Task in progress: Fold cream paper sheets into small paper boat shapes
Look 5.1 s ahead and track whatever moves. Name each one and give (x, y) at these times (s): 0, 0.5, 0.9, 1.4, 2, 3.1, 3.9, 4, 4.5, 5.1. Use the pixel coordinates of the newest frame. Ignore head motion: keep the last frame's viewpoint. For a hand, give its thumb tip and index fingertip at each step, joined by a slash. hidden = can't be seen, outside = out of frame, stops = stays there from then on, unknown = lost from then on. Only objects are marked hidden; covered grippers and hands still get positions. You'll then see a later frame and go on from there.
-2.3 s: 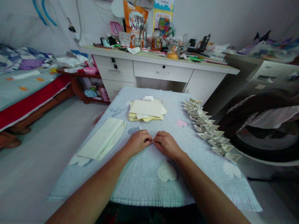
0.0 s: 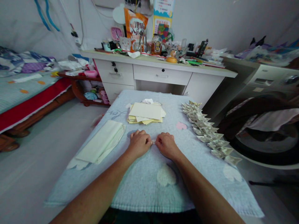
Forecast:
left hand: (152, 142)/(149, 144) (152, 143)/(151, 142) (152, 144)/(152, 144) (153, 144)/(155, 139) (153, 141)/(152, 143) (155, 141)/(154, 140) (153, 139)/(152, 144) (153, 140)/(151, 144) (154, 140)/(153, 142) (154, 141)/(151, 145)

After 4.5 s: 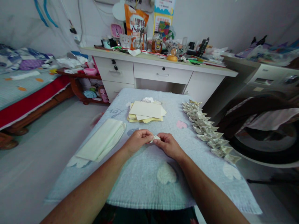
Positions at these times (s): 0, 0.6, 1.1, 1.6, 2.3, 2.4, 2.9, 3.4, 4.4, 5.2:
left hand: (155, 138)/(153, 140) (154, 140)/(151, 144) (154, 140)/(153, 141) (153, 141)/(152, 143) (153, 139)/(152, 139) (153, 139)/(153, 139) (154, 136)/(151, 134) (155, 138)/(154, 136) (155, 139)/(155, 135) (149, 130)/(149, 132)
right hand: (154, 140)/(158, 145) (154, 140)/(158, 145) (154, 140)/(157, 145) (154, 139)/(156, 143) (155, 139)/(155, 141) (155, 140)/(155, 142) (156, 137)/(156, 144) (156, 138)/(154, 135) (157, 138)/(156, 137) (162, 134)/(159, 135)

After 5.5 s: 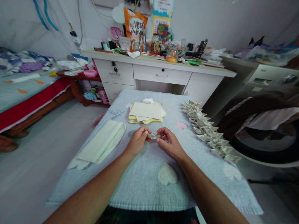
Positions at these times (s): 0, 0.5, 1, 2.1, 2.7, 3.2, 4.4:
left hand: (149, 132)/(151, 134) (151, 132)/(152, 134) (155, 138)/(154, 138) (154, 137)/(153, 137) (154, 138)/(153, 140) (155, 139)/(154, 141) (156, 141)/(155, 136)
right hand: (156, 140)/(157, 134) (157, 137)/(156, 137) (156, 139)/(156, 138) (157, 137)/(157, 145) (157, 139)/(154, 142) (156, 140)/(154, 142) (157, 139)/(159, 131)

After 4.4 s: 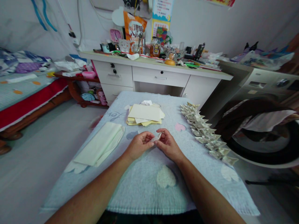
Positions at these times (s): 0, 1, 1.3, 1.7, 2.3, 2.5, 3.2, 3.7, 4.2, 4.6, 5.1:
small cream paper boat: (157, 138) (157, 137) (157, 137) (154, 137) (153, 136) (151, 136) (152, 137) (155, 138) (157, 139) (157, 141) (156, 138)
left hand: (154, 143)/(154, 138) (156, 144)/(156, 138) (156, 143)/(157, 139) (154, 140)/(155, 137) (153, 138)/(154, 136) (150, 136)/(152, 133) (151, 138)/(153, 137) (151, 139)/(153, 140) (154, 141)/(155, 135) stops
right hand: (156, 142)/(157, 133) (155, 143)/(158, 132) (156, 143)/(158, 132) (157, 143)/(154, 136) (156, 144)/(149, 141) (156, 142)/(150, 139) (156, 136)/(154, 139) (156, 138)/(155, 139) (160, 138)/(156, 138) (159, 139)/(158, 142) (160, 137)/(159, 136)

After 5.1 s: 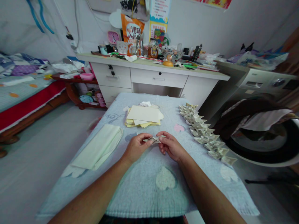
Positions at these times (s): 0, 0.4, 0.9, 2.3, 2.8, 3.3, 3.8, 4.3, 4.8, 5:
small cream paper boat: (155, 139) (154, 141) (153, 139) (177, 127) (212, 130) (211, 130) hidden hidden hidden hidden
left hand: (153, 141)/(153, 138) (152, 140)/(152, 137) (150, 136)/(151, 135) (150, 138)/(150, 138) (150, 140)/(151, 139) (150, 141)/(151, 140) (149, 139)/(150, 138) (139, 134)/(136, 125) (138, 133)/(133, 123) (139, 134)/(135, 123)
right hand: (159, 138)/(158, 138) (158, 139)/(160, 140) (159, 136)/(161, 139) (184, 130)/(184, 129) (219, 133)/(217, 132) (220, 134)/(217, 131) (172, 129)/(171, 129) (142, 127)/(140, 121) (140, 122)/(140, 125) (142, 121)/(141, 123)

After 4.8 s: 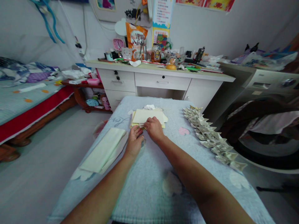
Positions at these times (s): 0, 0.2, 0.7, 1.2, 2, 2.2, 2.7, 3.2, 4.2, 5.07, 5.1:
creased cream paper sheet: (142, 125) (142, 125) (143, 127) (144, 127) (144, 128) (147, 129) (146, 129) (150, 130) (164, 143) (160, 143) (159, 143)
left hand: (143, 137)/(138, 127) (144, 137)/(139, 126) (145, 138)/(141, 126) (148, 138)/(144, 125) (147, 137)/(144, 125) (147, 137)/(146, 128) (148, 137)/(148, 131) (147, 138)/(148, 136) (149, 147)/(159, 146) (151, 140)/(144, 127) (151, 140)/(143, 125)
right hand: (145, 126)/(145, 128) (146, 124)/(146, 126) (145, 124)/(146, 126) (148, 120)/(147, 122) (149, 128)/(147, 129) (150, 126)/(149, 124) (149, 124)/(149, 124) (161, 127)/(155, 123) (175, 151)/(168, 143) (174, 144)/(173, 131) (174, 144)/(172, 132)

